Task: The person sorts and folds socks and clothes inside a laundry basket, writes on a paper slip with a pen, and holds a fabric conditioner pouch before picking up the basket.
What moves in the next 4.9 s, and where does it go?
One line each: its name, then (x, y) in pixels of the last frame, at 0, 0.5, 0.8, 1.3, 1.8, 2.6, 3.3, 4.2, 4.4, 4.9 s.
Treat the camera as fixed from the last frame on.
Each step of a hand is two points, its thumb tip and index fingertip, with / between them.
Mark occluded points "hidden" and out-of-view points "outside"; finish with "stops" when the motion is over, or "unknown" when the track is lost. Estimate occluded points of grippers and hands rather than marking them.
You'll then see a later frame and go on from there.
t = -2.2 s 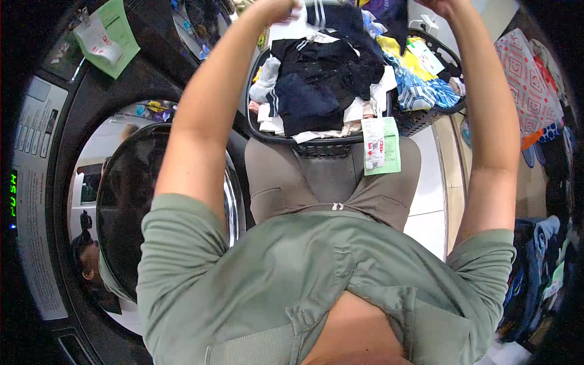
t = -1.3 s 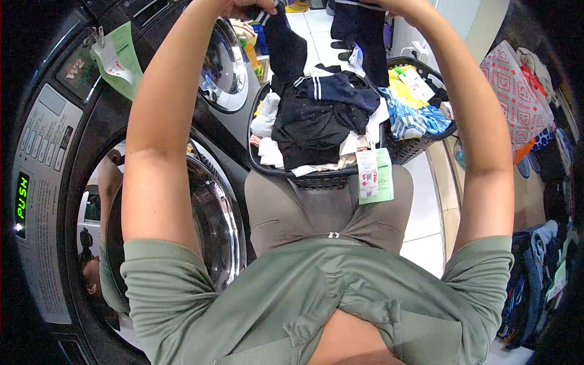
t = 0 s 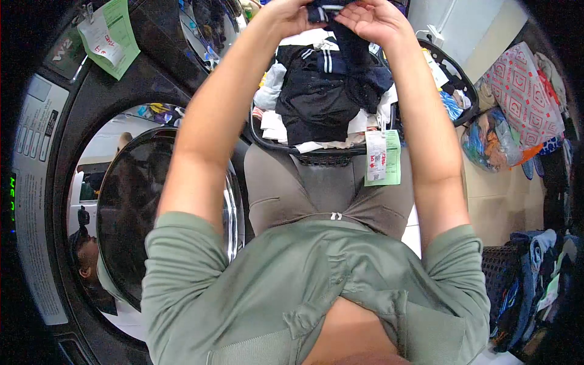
navy socks with white stripes: (339, 26) (288, 124) (284, 117) (251, 97) (278, 88) (275, 94) stops
navy socks with white stripes: (351, 66) (351, 66) (351, 66) (351, 66) (344, 62) (365, 84) (331, 110) (272, 147) (272, 144) (321, 134)
black dotted socks: (347, 91) (347, 91) (347, 91) (347, 91) (347, 91) (347, 91) (347, 91) (399, 52) (382, 89) (385, 93)
white sock with black lettering: (306, 38) (306, 38) (306, 38) (306, 38) (306, 38) (306, 38) (306, 38) (306, 38) (306, 38) (344, 91)
left hand: outside (269, 128)/(303, 107) (247, 107)/(279, 94) (235, 94)/(244, 86) (278, 76)/(274, 66) (343, 84)/(337, 79) (296, 122)/(294, 116) (255, 121)/(256, 124) (254, 119)/(255, 122) (314, 101)/(320, 94)
right hand: outside (276, 82)/(284, 73) (299, 82)/(282, 85) (250, 79)/(256, 74) (342, 66)/(341, 55) (397, 73)/(391, 67) (310, 125)/(309, 119) (407, 27)/(402, 25) (391, 69)/(387, 69) (385, 79)/(382, 78)

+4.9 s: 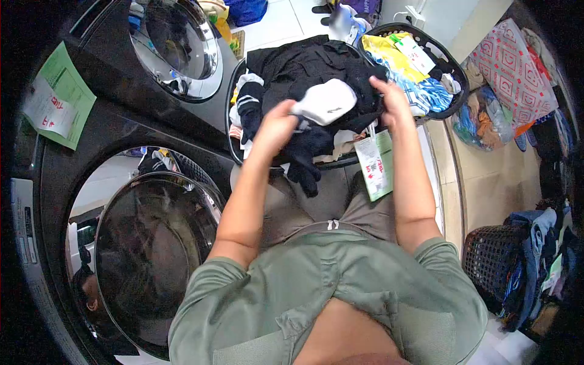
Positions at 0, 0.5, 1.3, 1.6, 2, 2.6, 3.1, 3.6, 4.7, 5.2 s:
navy socks with white stripes: (306, 153) (261, 52) (299, 101) stops
black dotted socks: (370, 89) (473, 76) (459, 185) (448, 192) (444, 197) (445, 195) (445, 194) (471, 205) (402, 185) (462, 188)
white sock with black lettering: (326, 101) (294, 19) (335, 70) stops
white receipt with red writing: (372, 164) (372, 164) (372, 164) (365, 146) (369, 148) (356, 124) (385, 169) (368, 149) stops
left hand: (293, 118)/(299, 106) (233, 15)/(255, 9) (358, 140)/(366, 121) (366, 181)/(385, 160) (371, 173)/(378, 166) (361, 114)/(355, 112) (390, 150)/(390, 158) (453, 184)/(452, 168) (379, 178)/(393, 178) (463, 155)/(462, 145)
right hand: (370, 79)/(367, 77) (530, 45)/(525, 34) (485, 173)/(475, 161) (476, 182)/(466, 168) (473, 182)/(467, 170) (472, 183)/(466, 174) (469, 183)/(459, 168) (505, 201)/(495, 181) (485, 187)/(486, 184) (492, 203)/(495, 202)

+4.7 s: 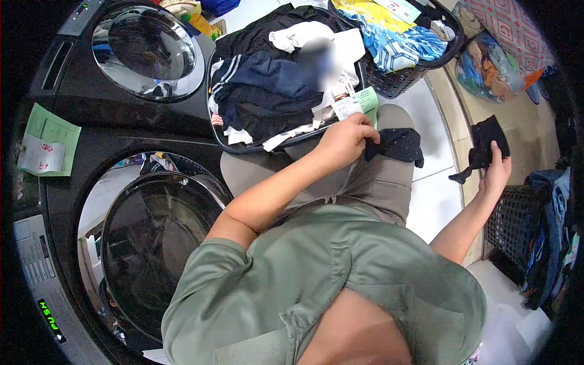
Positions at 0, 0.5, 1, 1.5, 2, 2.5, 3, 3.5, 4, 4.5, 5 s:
black dotted socks: (397, 146) (468, 143) (403, 150) (395, 150) (384, 145) (400, 149) (392, 155) (396, 158) (372, 177) (299, 126) (246, 104)
left hand: (364, 141)/(380, 138) (457, 101)/(455, 90) (362, 133)/(368, 132) (359, 143)/(360, 142) (358, 135)/(364, 132) (363, 127)/(369, 120) (351, 135)/(358, 137) (372, 172)/(387, 161) (335, 163)/(387, 163) (257, 124)/(300, 108) (245, 101)/(236, 72)
right hand: (496, 142)/(497, 138) (507, 160)/(510, 158) (387, 152)/(397, 147) (366, 158)/(377, 157) (416, 147)/(410, 146) (486, 157)/(482, 150) (374, 151)/(371, 148) (422, 137)/(419, 135) (357, 117)/(356, 113) (320, 121)/(330, 106) (242, 82)/(250, 53)

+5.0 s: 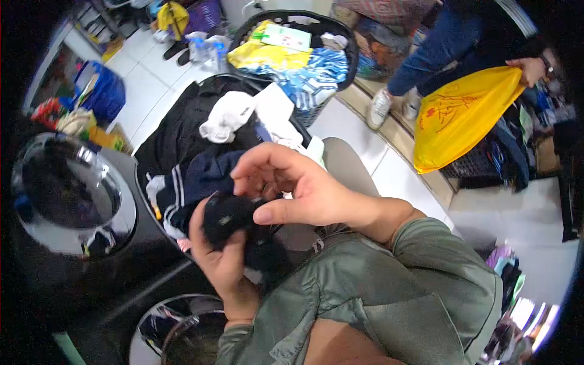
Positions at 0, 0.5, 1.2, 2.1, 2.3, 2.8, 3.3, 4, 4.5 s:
black dotted socks: (239, 228) (123, 242) (188, 122) (228, 113) stops
white sock with black lettering: (227, 116) (227, 116) (314, 77) (430, 151) (403, 172) (368, 184) (375, 175) (376, 175) (377, 187)
white sock: (276, 111) (276, 111) (276, 111) (396, 148) (370, 181) hidden hidden hidden hidden
left hand: (246, 229)/(211, 200) (96, 227)/(87, 206) (256, 88)/(248, 78) (394, 144)/(384, 127) (362, 184)/(351, 170) (357, 180)/(351, 179) (349, 181)/(352, 187) (360, 185)/(358, 189) (373, 186)/(382, 186)
right hand: (257, 219)/(237, 178) (276, 110)/(278, 101) (327, 77)/(317, 65) (436, 149)/(431, 151) (407, 169)/(404, 171) (388, 178)/(388, 175) (404, 160)/(400, 161) (369, 195)/(369, 189) (393, 167)/(386, 164)

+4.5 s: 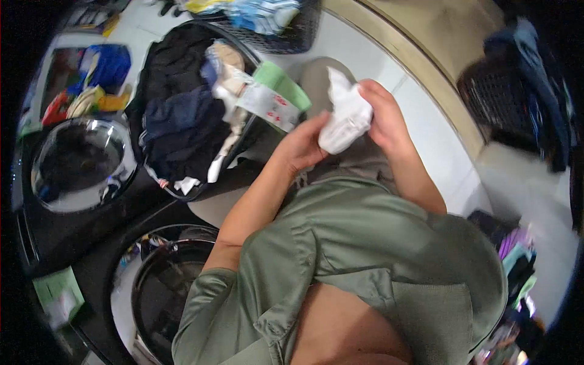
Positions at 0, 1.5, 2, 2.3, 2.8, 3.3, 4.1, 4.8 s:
navy socks with white stripes: hidden (130, 191) (128, 212) (166, 172) (266, 149) (279, 136) (320, 115) (315, 102)
navy socks with white stripes: (175, 114) (175, 114) (175, 114) (175, 114) (175, 114) (175, 114) (85, 227) (97, 209)
black dotted socks: (172, 62) (282, 112) (282, 123) (270, 134) (286, 92) (294, 88) (335, 84) (318, 58)
white sock with black lettering: (345, 114) (264, 92) (265, 142) (255, 183) (295, 141) (302, 127) (347, 113) (325, 103)
light grey socks: (159, 137) (159, 137) (159, 137) (159, 137) (141, 148) (152, 144) (142, 153) (142, 153)
left hand: (325, 113)/(346, 114) (172, 151)/(172, 138) (119, 211)/(117, 211) (173, 193)/(162, 190) (122, 173)/(124, 173) (163, 156)/(159, 156) (83, 231)/(79, 210) (85, 209)/(82, 190)
right hand: (361, 89)/(353, 85) (273, 52)/(242, 48) (266, 108)/(242, 80) (214, 126)/(203, 119) (311, 115)/(272, 82) (319, 98)/(285, 77) (378, 100)/(337, 68) (343, 82)/(326, 46)

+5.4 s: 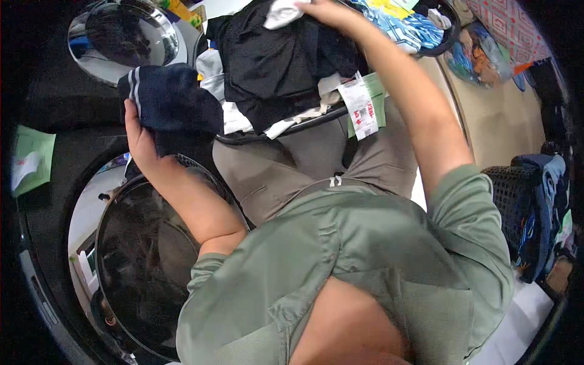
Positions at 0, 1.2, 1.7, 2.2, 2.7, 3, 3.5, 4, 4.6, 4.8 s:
navy socks with white stripes: (172, 99) (276, 80) (278, 80) (278, 80) (279, 80) (277, 80) (329, 137) (343, 165) (365, 150) (360, 155)
white sock with black lettering: (287, 12) (285, 9) (285, 9) (285, 9) (285, 9) (285, 9) (285, 9) (289, 4) (265, 34) hidden
white receipt with red writing: (359, 108) (356, 104) (353, 96) (350, 94) (349, 92) (347, 91) (358, 103) stops
left hand: (130, 102)/(149, 84) (240, 49)/(243, 50) (241, 49)/(244, 51) (241, 48)/(244, 54) (241, 48)/(245, 52) (238, 50)/(242, 52) (325, 144)/(331, 121) (288, 18)/(281, 2) (278, 54)/(266, 43) (312, 10)/outside
right hand: (298, 4)/outside (353, 128)/(357, 125) (325, 124)/(328, 111) (322, 123)/(324, 115) (320, 123)/(324, 117) (320, 125)/(323, 117) (318, 165)/(325, 103) (345, 169)/(337, 145) (371, 149)/(364, 129) (365, 153)/(359, 134)

